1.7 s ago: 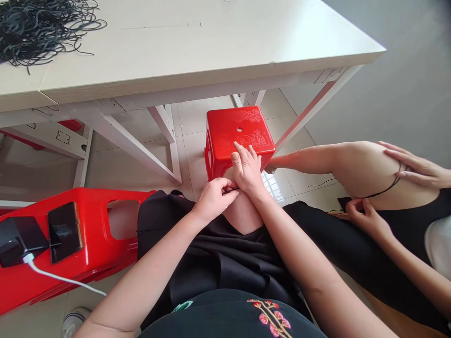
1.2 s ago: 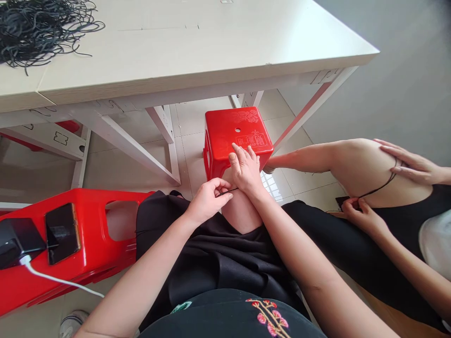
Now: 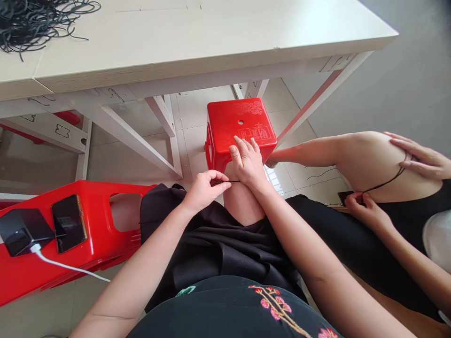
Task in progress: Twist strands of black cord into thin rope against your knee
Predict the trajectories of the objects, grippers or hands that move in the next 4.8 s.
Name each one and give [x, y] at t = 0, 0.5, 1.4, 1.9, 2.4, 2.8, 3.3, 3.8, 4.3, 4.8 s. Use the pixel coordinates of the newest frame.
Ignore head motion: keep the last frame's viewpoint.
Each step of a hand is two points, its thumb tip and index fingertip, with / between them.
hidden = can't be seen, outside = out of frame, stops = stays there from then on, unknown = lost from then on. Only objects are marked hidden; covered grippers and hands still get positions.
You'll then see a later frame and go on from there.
thin black cord strands: [233, 181] [234, 181] [248, 185] [251, 186] [263, 195] [261, 201] [258, 200] [254, 202] [258, 198] [253, 196]
left hand: [232, 184]/[228, 182] [232, 183]/[228, 183] [241, 186]/[239, 184] [246, 188]/[250, 183] [269, 200]/[267, 201] [259, 203]/[261, 202] [250, 200]/[254, 194] [250, 200]/[253, 188] [258, 202]/[258, 204] [249, 183]/[247, 188]
right hand: [230, 147]/[232, 137] [230, 147]/[232, 137] [258, 166]/[254, 161] [259, 188]/[258, 192] [334, 191]/[331, 172] [267, 205]/[266, 208] [265, 203]/[266, 208] [263, 202]/[264, 209] [260, 201]/[266, 207] [260, 209]/[255, 209]

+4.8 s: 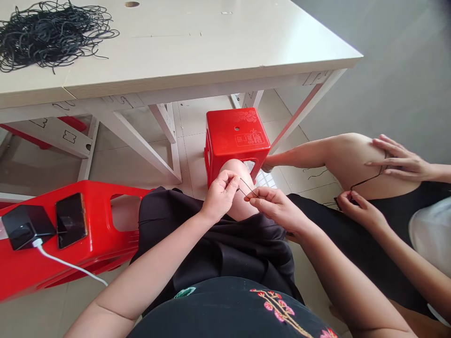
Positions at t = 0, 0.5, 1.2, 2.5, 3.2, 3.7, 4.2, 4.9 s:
thin black cord strands: [244, 189] [254, 194] [252, 203] [246, 232] [245, 222] [252, 209] [238, 213] [252, 207]
left hand: [240, 177]/[238, 182] [250, 194]/[249, 194] [236, 206]/[234, 208] [240, 230]/[242, 234] [242, 221]/[238, 221] [240, 215]/[237, 214] [240, 214]/[237, 214] [240, 211]/[237, 206]
right hand: [249, 199]/[245, 201] [263, 189]/[259, 196] [284, 197]/[280, 198] [251, 234]/[249, 235] [250, 235]/[254, 237] [270, 204]/[281, 212] [242, 207]/[240, 186] [285, 174]/[285, 170]

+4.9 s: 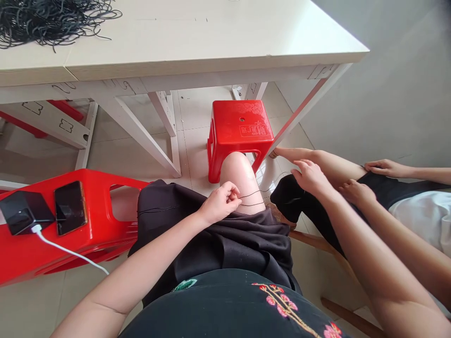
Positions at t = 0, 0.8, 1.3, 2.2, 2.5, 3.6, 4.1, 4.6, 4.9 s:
thin black cord strands: [252, 198] [239, 202] [237, 201] [236, 202] [237, 202] [240, 201] [248, 201] [249, 199] [246, 202]
left hand: [241, 201]/[237, 196] [240, 202]/[231, 200] [238, 200]/[229, 198] [229, 203]/[233, 197] [230, 199]/[232, 194] [236, 203]/[239, 195] [245, 201]/[243, 203] [245, 200]/[242, 202] [243, 201]/[240, 204]
right hand: [286, 167]/[285, 163] [239, 194]/[249, 171] [237, 193]/[247, 170] unknown

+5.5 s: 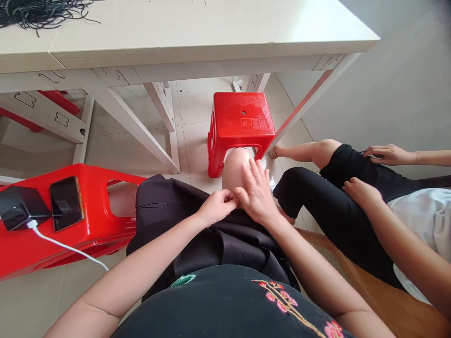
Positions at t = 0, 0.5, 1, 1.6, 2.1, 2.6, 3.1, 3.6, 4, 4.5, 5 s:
thin black cord strands: [237, 200] [234, 203] [236, 205] [243, 209] [246, 193] [241, 198] [234, 199] [232, 200] [232, 198] [247, 196] [244, 194]
left hand: [239, 202]/[237, 205] [237, 199]/[233, 204] [235, 205]/[232, 209] [241, 210]/[237, 214] [236, 198]/[234, 201] [240, 199]/[234, 202] [236, 198]/[230, 202] [234, 199]/[228, 202] [233, 197]/[228, 201] [232, 199]/[229, 201] [225, 191]/[221, 194]
right hand: [243, 188]/[247, 166] [234, 189]/[242, 167] [234, 208]/[237, 196] [246, 212]/[243, 202] [258, 190]/[258, 196] [245, 189]/[249, 168] [232, 192]/[236, 169] unknown

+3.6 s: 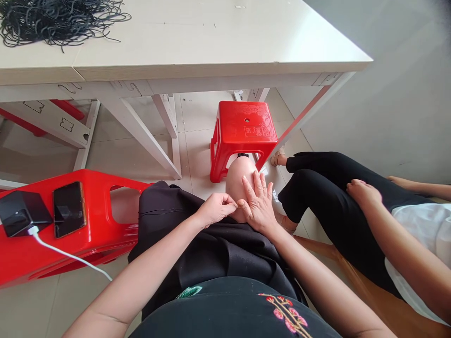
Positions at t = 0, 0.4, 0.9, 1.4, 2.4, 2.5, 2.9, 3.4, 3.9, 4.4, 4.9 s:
thin black cord strands: [238, 207] [238, 205] [253, 203] [250, 200] [245, 199] [246, 200] [239, 198] [257, 199] [255, 199] [248, 198] [246, 199]
left hand: [240, 205]/[234, 209] [239, 204]/[234, 207] [238, 206]/[235, 207] [231, 197]/[228, 200] [226, 199]/[222, 202] [227, 200]/[223, 203] [238, 200]/[234, 203] [248, 200]/[245, 204] [249, 200]/[245, 204] [249, 197]/[245, 203] [245, 197]/[243, 204]

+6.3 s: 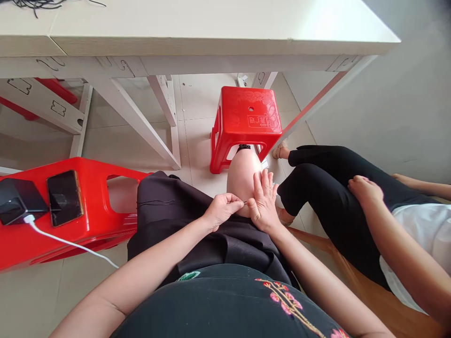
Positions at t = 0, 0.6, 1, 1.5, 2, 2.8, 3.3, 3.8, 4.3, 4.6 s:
thin black cord strands: [245, 203] [240, 185] [238, 179] [236, 177] [235, 175] [231, 171] stops
left hand: [244, 203]/[241, 206] [239, 184]/[235, 187] [236, 180]/[232, 183] [232, 177]/[229, 180] [230, 174]/[226, 177] [227, 171]/[223, 173] [227, 170]/[223, 172] [228, 169]/[224, 173] [223, 168]/[222, 173] [224, 169]/[219, 173]
right hand: [244, 198]/[255, 173] [240, 167]/[250, 145] [238, 159]/[247, 138] [232, 151]/[241, 132] [228, 147]/[237, 129] unknown

